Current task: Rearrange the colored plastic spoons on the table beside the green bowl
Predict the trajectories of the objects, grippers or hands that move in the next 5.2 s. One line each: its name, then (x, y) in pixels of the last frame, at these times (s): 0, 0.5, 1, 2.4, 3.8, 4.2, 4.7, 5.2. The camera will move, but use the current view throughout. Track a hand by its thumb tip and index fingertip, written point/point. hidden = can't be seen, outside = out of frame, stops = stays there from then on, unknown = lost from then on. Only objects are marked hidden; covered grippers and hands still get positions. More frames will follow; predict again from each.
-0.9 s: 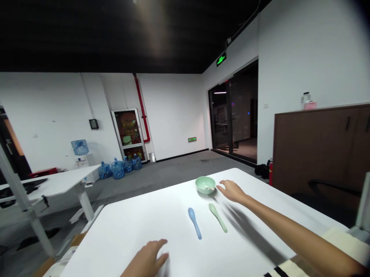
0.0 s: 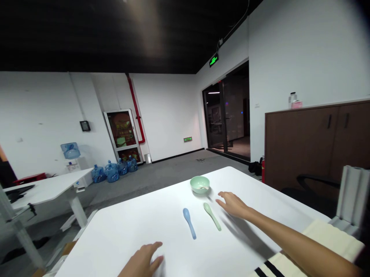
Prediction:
beige plastic spoon: (203, 187) (201, 186) (200, 184) (195, 216) (197, 219) stops
blue plastic spoon: (190, 222) (190, 222) (190, 222) (190, 222) (223, 203) (225, 204) (227, 209) (227, 209)
right hand: (217, 200)/(218, 195) (204, 184)/(207, 185) (202, 185)/(205, 186) (197, 222)/(200, 220) (229, 207)/(229, 206) (232, 211)/(230, 208) (220, 197)/(225, 198) (210, 210)/(209, 194)

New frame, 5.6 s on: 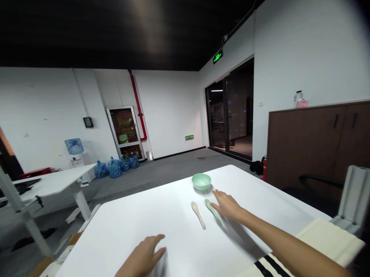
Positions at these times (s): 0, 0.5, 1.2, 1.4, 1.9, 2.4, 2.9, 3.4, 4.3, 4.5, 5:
beige plastic spoon: (198, 215) (197, 211) (197, 187) (203, 181) (204, 184) stops
right hand: (212, 203)/(212, 194) (197, 219)/(202, 215) (202, 191)/(206, 195) (206, 182)/(209, 184) (205, 183)/(208, 183) (205, 182)/(209, 182) (212, 199)/(212, 191) (214, 200)/(213, 190) (214, 202)/(214, 195) (212, 201)/(213, 197) (211, 202)/(212, 200)

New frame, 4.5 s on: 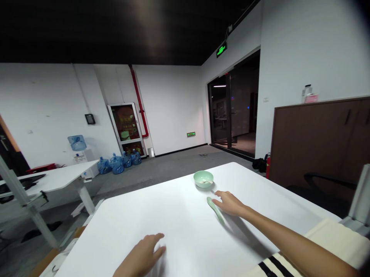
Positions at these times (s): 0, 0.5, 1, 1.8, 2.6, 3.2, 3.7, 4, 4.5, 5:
beige plastic spoon: (207, 182) (207, 182) (207, 182) (207, 182) (207, 182) (207, 182) (205, 181) (204, 181) (200, 178) (202, 199)
right hand: (214, 199)/(215, 194) (213, 200)/(214, 198) (211, 198)/(212, 197) (208, 190)/(209, 189) (207, 177)/(209, 176) (207, 177)/(209, 176) (207, 178)/(209, 178) (206, 182)/(207, 179) (205, 180)/(208, 181) (210, 206)/(212, 209)

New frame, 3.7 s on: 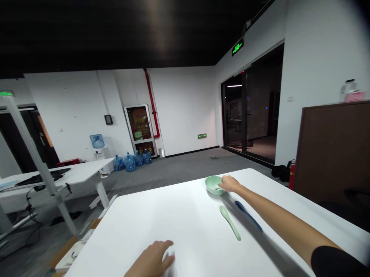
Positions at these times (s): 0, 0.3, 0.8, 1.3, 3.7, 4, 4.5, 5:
beige plastic spoon: (219, 188) (217, 188) (213, 185) (216, 208) hidden (221, 224) (221, 224) (219, 220)
green plastic spoon: (230, 222) (230, 222) (230, 222) (230, 222) (202, 225) stops
right hand: (220, 185)/(223, 184) (220, 188)/(221, 185) (219, 187)/(223, 188) (225, 217)/(227, 221) (201, 220)/(206, 219) (220, 209)/(220, 200) (231, 215)/(231, 203) (221, 216)/(227, 215)

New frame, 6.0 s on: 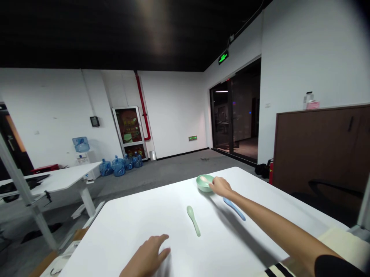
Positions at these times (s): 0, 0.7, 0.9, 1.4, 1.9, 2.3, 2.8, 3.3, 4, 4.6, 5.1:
beige plastic spoon: (206, 182) (209, 185) (209, 185) (210, 186) (210, 186) (210, 186) (209, 185) (207, 185) (228, 188) (237, 201) (237, 202)
right hand: (211, 185)/(214, 188) (210, 185)/(213, 183) (209, 184)/(213, 184) (213, 189)/(214, 183) (218, 208)/(217, 195) (219, 203)/(218, 196) (210, 182)/(212, 183) (208, 185)/(212, 186) (234, 198)/(238, 202) (245, 209)/(246, 208) (247, 212)/(246, 210)

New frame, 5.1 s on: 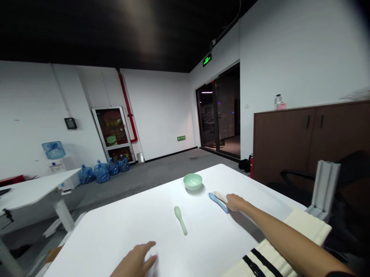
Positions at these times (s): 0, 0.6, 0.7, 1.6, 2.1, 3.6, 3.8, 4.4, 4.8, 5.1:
blue plastic spoon: (218, 202) (217, 200) (216, 200) (214, 201) (204, 206) (205, 212) stops
right hand: (229, 206)/(229, 204) (220, 203)/(220, 200) (221, 206)/(218, 199) (220, 206)/(217, 200) (211, 209)/(213, 208) (205, 204)/(207, 193) (205, 205)/(207, 194) (206, 201)/(207, 191) (207, 200)/(208, 191) (208, 198)/(209, 192)

